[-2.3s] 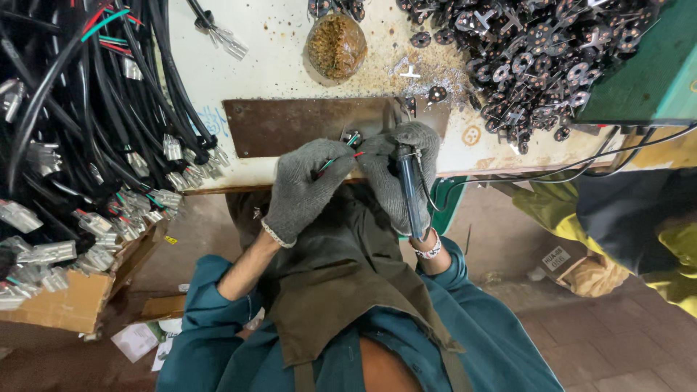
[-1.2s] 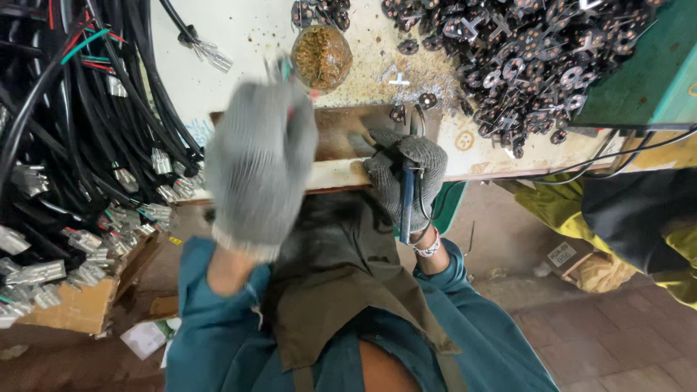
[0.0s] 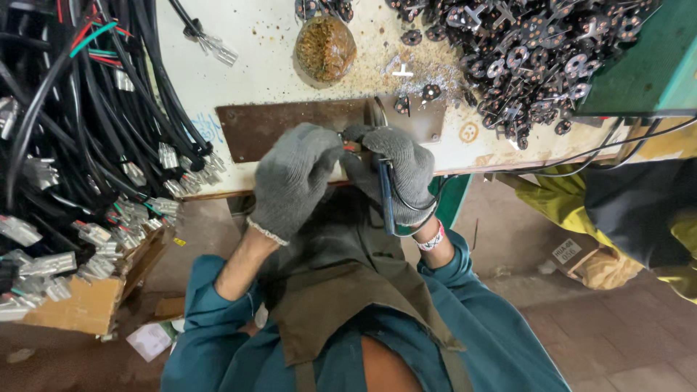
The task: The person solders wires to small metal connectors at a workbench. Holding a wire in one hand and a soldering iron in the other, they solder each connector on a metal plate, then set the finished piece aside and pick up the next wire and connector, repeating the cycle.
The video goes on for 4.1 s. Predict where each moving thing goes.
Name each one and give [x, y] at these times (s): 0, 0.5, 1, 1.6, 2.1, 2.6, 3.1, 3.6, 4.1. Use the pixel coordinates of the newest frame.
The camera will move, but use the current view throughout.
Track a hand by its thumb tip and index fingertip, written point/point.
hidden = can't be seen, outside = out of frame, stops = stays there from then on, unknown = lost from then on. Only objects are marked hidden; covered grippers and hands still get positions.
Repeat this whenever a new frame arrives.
blue-handled soldering iron: [384, 174] [387, 172] [398, 198] [396, 200] [394, 200] [392, 196] [391, 196] [427, 177] [403, 163]
black cable with red and green wires: [344, 147] [246, 191] [247, 191] [249, 191] [252, 190] [253, 188] [251, 190] [250, 187] [233, 187]
round black connector with metal tab: [353, 146] [346, 139] [346, 139] [346, 139] [348, 138] [350, 138] [348, 139] [347, 137] [326, 133]
left hand: [340, 152]/[336, 145] [336, 147]/[331, 139] [339, 146]/[331, 148] [342, 151]/[333, 151] [349, 147]/[335, 149] [348, 152]/[337, 147] [346, 152]/[334, 149] [343, 146]/[339, 144] [317, 138]/[314, 142]
right hand: [347, 161]/[372, 142] [349, 158]/[372, 139] [371, 172]/[374, 169] [368, 185]/[374, 174] [378, 167]/[384, 174] [366, 174]/[372, 170] [362, 180]/[368, 172] [396, 154]/[408, 142] [380, 140]/[383, 126]

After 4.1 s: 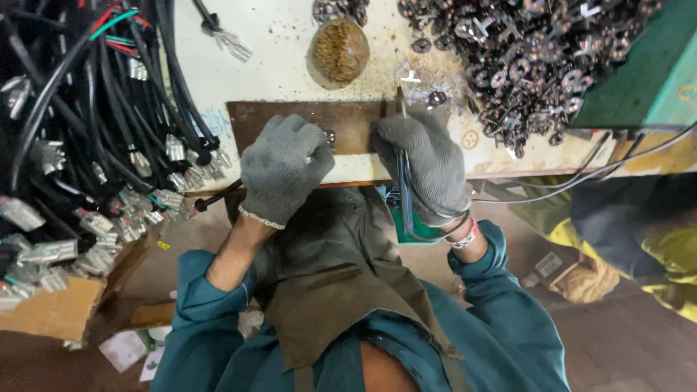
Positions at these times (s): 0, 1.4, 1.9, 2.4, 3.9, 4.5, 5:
blue-handled soldering iron: [404, 169] [397, 166] [436, 161] [423, 163] [408, 197] [403, 197] [411, 184]
black cable with red and green wires: [233, 187] [253, 192] [339, 166] hidden hidden hidden hidden
black cable with red and green wires: [200, 8] [200, 8] [200, 8] hidden [335, 173] [336, 177] [349, 189]
round black connector with metal tab: [329, 137] hidden [413, 185] hidden hidden hidden hidden
left hand: [319, 142]/[317, 145] [352, 172]/[342, 155] [331, 173]/[329, 156] [201, 8]/outside [333, 184]/[330, 172] [331, 186]/[332, 180] [338, 193]/[337, 185]
right hand: [381, 146]/[386, 132] [357, 149]/[382, 136] [405, 145]/[436, 124] [394, 135]/[423, 129] [355, 182]/[400, 163] [348, 185]/[371, 169] [384, 181]/[398, 148]

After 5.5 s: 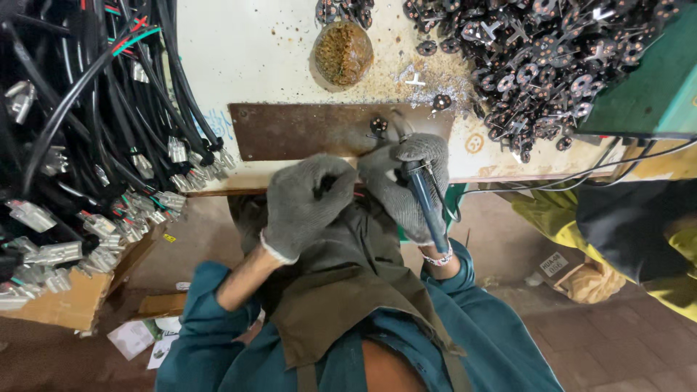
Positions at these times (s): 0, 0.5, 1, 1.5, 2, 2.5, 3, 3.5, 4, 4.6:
blue-handled soldering iron: [420, 183] [418, 176] [412, 197] [404, 201] [391, 209] [399, 205] [406, 200] [395, 201] [395, 202] [446, 194]
black cable with red and green wires: [355, 187] [305, 131] [246, 198] [247, 199] [247, 197] [249, 198] [248, 196] [247, 195] [247, 194] [236, 194]
round black connector with metal tab: [378, 125] [376, 131] [352, 142] [352, 142] [352, 142] [352, 142] [352, 142] [352, 142] [352, 142] [344, 142]
left hand: [345, 181]/[341, 172] [322, 116]/[317, 114] [341, 155]/[340, 145] [344, 163]/[340, 150] [346, 161]/[339, 148] [351, 162]/[345, 149] [350, 164]/[347, 143] [349, 167]/[346, 144] [350, 165]/[344, 142] [337, 151]/[334, 149]
right hand: [374, 170]/[406, 151] [380, 148]/[413, 141] [389, 189]/[394, 183] [382, 190]/[388, 178] [372, 189]/[374, 185] [371, 188]/[379, 173] [379, 182]/[381, 172] [372, 179]/[378, 176] [370, 183]/[375, 179] [411, 173]/[411, 168]

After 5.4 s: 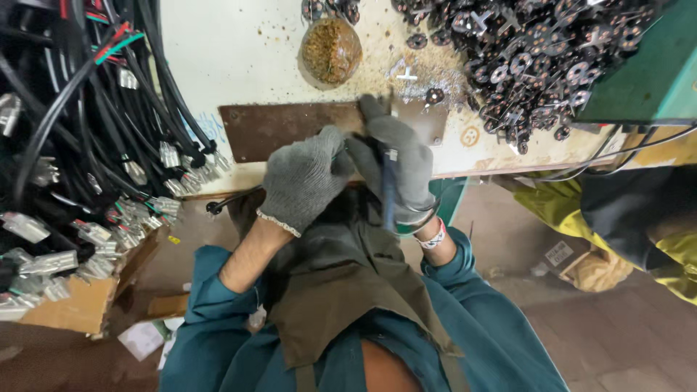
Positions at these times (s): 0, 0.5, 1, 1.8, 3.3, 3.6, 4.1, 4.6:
blue-handled soldering iron: [389, 169] [386, 203] [407, 177] [403, 186] [414, 184] [425, 172] [395, 179] [389, 174]
black cable with red and green wires: [244, 194] [332, 154] [339, 157] [335, 160] [318, 152] [295, 64] [326, 159] [340, 148]
round black connector with metal tab: [344, 137] [347, 136] [340, 121] [343, 133] [322, 113] [280, 25] [324, 135] [343, 137]
left hand: [345, 160]/[335, 152] [349, 145]/[339, 142] [339, 162]/[336, 155] [332, 169]/[331, 160] [330, 147]/[325, 148] [301, 62]/[292, 61] [325, 166]/[321, 158] [332, 149]/[330, 139]
right hand: [357, 149]/[381, 133] [351, 182]/[355, 174] [364, 170]/[381, 146] [360, 157]/[379, 162] [373, 149]/[399, 150] [388, 141]/[423, 137] [353, 153]/[381, 149] [349, 151]/[368, 141]

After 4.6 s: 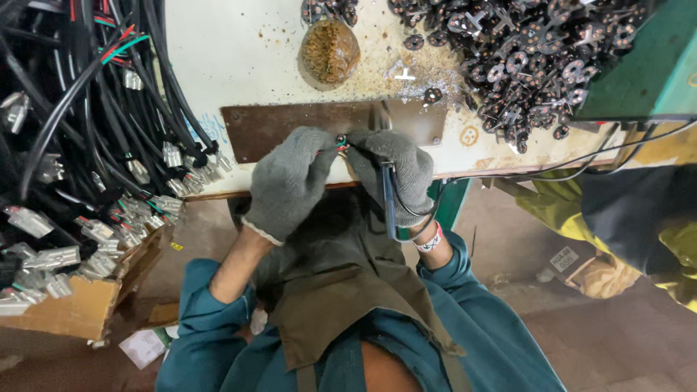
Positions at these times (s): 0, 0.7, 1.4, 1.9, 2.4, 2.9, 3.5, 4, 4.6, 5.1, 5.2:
blue-handled soldering iron: [388, 176] [384, 176] [393, 202] [394, 197] [399, 197] [389, 200] [449, 184] [454, 154] [387, 164] [427, 174] [436, 197]
black cable with red and green wires: [339, 151] [243, 197] [244, 196] [247, 196] [246, 195] [248, 196] [246, 195] [249, 195] [233, 196] stops
round black connector with metal tab: [432, 96] [432, 96] [432, 96] [432, 96] [432, 96] [432, 96] [432, 96] [436, 94] [397, 111] [365, 125] [365, 125]
left hand: [331, 153]/[329, 142] [335, 154]/[334, 144] [339, 150]/[332, 150] [340, 150]/[336, 149] [339, 150]/[336, 145] [342, 158]/[339, 149] [341, 152]/[340, 146] [342, 151]/[341, 147] [323, 144]/[315, 147] [329, 148]/[322, 147] [336, 153]/[330, 152]
right hand: [348, 155]/[367, 145] [342, 160]/[367, 142] [368, 183]/[378, 170] [374, 182]/[374, 172] [374, 182]/[376, 170] [363, 183]/[366, 175] [416, 154]/[411, 162] [425, 121]/[440, 110] [370, 147]/[374, 133] [392, 167]/[404, 147] [395, 167]/[398, 155]

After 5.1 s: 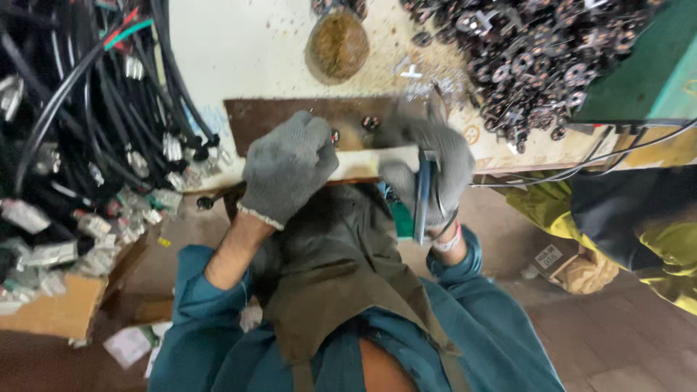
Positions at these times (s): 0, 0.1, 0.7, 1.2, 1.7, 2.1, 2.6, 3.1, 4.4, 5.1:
blue-handled soldering iron: [426, 172] [434, 195] [394, 168] [422, 157] [419, 156] [414, 209] [409, 191] [392, 182] [425, 174] [397, 169]
black cable with red and green wires: [230, 191] [234, 191] [308, 171] hidden hidden hidden hidden hidden hidden hidden
black cable with red and green wires: hidden hidden hidden hidden hidden [324, 203] [346, 174] [336, 172] [310, 146] [303, 142]
round black connector with metal tab: [333, 136] [341, 141] [347, 151] hidden hidden hidden hidden hidden hidden hidden
left hand: [328, 144]/[321, 143] [335, 149]/[329, 148] [311, 176]/[307, 156] [355, 76]/[358, 45] [89, 155]/[34, 126] [333, 190]/[337, 164] [332, 186]/[329, 178] [330, 185]/[326, 172] [325, 135]/[316, 132] [317, 134]/[309, 129]
right hand: [391, 164]/[404, 144] [393, 164]/[396, 152] [360, 145]/[390, 136] [394, 130]/[422, 123] [392, 134]/[413, 132] [364, 188]/[371, 174] [383, 171]/[383, 161] [349, 172]/[378, 152] [381, 146]/[417, 135] [364, 148]/[389, 138]

